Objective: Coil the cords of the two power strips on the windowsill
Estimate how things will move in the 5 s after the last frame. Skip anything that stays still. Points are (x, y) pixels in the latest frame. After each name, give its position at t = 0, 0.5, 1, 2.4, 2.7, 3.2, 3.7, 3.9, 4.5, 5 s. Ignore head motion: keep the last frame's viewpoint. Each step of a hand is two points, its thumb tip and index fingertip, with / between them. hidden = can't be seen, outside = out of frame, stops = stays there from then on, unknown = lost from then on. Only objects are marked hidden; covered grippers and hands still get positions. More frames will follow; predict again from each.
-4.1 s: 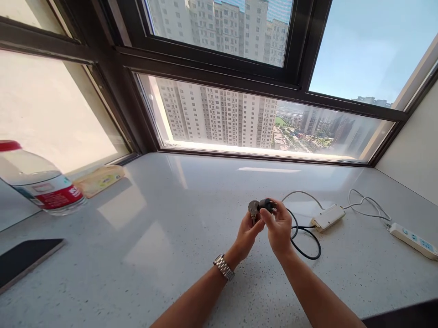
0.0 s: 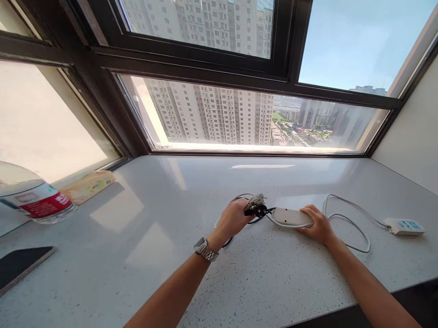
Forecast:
cream power strip with black cord: (292, 218) (300, 218) (300, 222) (294, 218) (294, 218) (291, 224) (289, 219) (292, 209) (289, 197) (286, 196)
left hand: (256, 212)/(250, 215) (261, 219)/(265, 214) (262, 209)/(262, 209) (267, 212)/(265, 215) (261, 208)/(265, 206) (268, 213)/(268, 210) (268, 216)/(272, 208) (268, 213)/(271, 203) (270, 208)/(267, 208) (263, 204)/(264, 201)
right hand: (296, 226)/(298, 212) (305, 227)/(305, 212) (306, 230)/(305, 216) (299, 226)/(302, 210) (299, 226)/(303, 209) (298, 230)/(301, 216) (294, 231)/(295, 213) (284, 229)/(287, 219) (278, 222)/(277, 227) (318, 202)/(318, 208)

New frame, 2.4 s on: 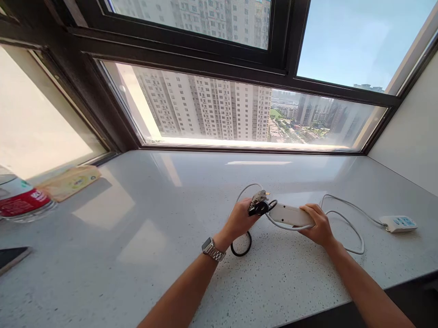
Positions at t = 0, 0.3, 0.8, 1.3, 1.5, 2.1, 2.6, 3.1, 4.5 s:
cream power strip with black cord: (290, 216) (290, 216) (287, 222) (285, 217) (288, 207) (286, 195) (283, 194) (274, 198) (336, 184)
left hand: (262, 210)/(260, 213) (256, 206)/(260, 204) (264, 211)/(264, 208) (263, 214)/(268, 205) (264, 211)/(267, 201) (266, 206)/(263, 206) (259, 202)/(259, 199) (260, 199)/(257, 196) (163, 173)/(168, 200)
right hand: (295, 224)/(298, 208) (295, 224)/(300, 207) (294, 228)/(297, 214) (290, 230)/(291, 211) (280, 227)/(283, 217) (274, 220)/(273, 225) (315, 200)/(315, 205) (296, 228)/(301, 231) (258, 230)/(258, 189)

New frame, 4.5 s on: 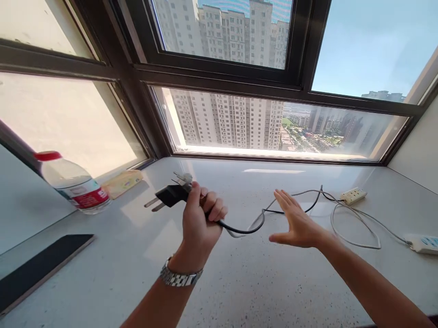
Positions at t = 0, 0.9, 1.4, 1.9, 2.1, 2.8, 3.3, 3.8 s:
cream power strip with black cord: (353, 195) (368, 197) (391, 217) (352, 217) (327, 217) (315, 214) (324, 217) hidden
white and blue power strip with grey cord: (424, 243) (421, 248) (420, 251) (430, 256) (431, 256) (424, 245) (418, 246) (412, 245)
right hand: (273, 236)/(273, 196) (346, 201)/(344, 200) (254, 241)/(261, 243) (295, 208)/(313, 218) (279, 192)/(291, 208) (279, 177)/(271, 194) (277, 200)/(287, 201) (257, 200)/(261, 196)

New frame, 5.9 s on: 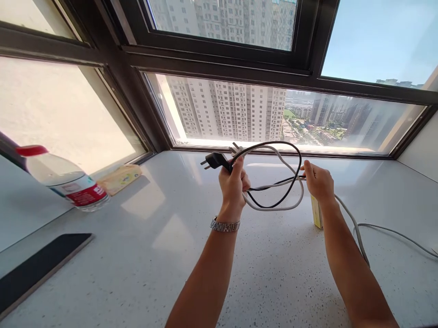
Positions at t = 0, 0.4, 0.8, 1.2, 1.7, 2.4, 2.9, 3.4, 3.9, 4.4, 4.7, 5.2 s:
cream power strip with black cord: (317, 211) (304, 210) (309, 213) (310, 213) (300, 206) (302, 207) (295, 208) (269, 187) (257, 172) (255, 174) (225, 172) hidden
white and blue power strip with grey cord: outside outside outside outside outside outside (422, 243) (301, 192) (276, 177) (278, 169) (242, 163) hidden
left hand: (243, 155)/(235, 169) (245, 163)/(252, 173) (245, 155)/(249, 175) (282, 195)/(270, 206) (256, 170)/(261, 183) (219, 177)/(218, 184) (208, 190)/(205, 195) (223, 202)/(217, 198) (255, 203)/(256, 188) (280, 191)/(282, 187) (257, 178)/(248, 177) unknown
right hand: (305, 161)/(300, 172) (303, 168)/(281, 165) (303, 169)/(294, 185) (316, 164)/(306, 177) (293, 167)/(291, 177) (368, 212)/(372, 205) (369, 224)/(375, 223) (272, 200)/(278, 194) (302, 192)/(301, 202) (294, 201)/(299, 216) stops

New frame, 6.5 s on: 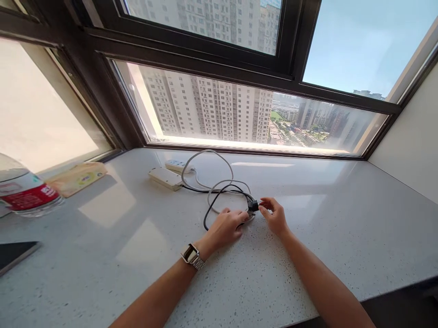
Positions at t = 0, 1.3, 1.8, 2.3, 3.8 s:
cream power strip with black cord: (165, 178) (171, 179) (176, 183) (177, 183) (179, 185)
left hand: (238, 226)/(244, 223) (246, 223)/(252, 217) (251, 229)/(256, 229) (237, 219)/(236, 220) (223, 209)/(227, 214)
right hand: (260, 207)/(259, 201) (249, 214)/(252, 202) (251, 213)/(252, 205) (240, 222)/(244, 205) (269, 203)/(269, 210)

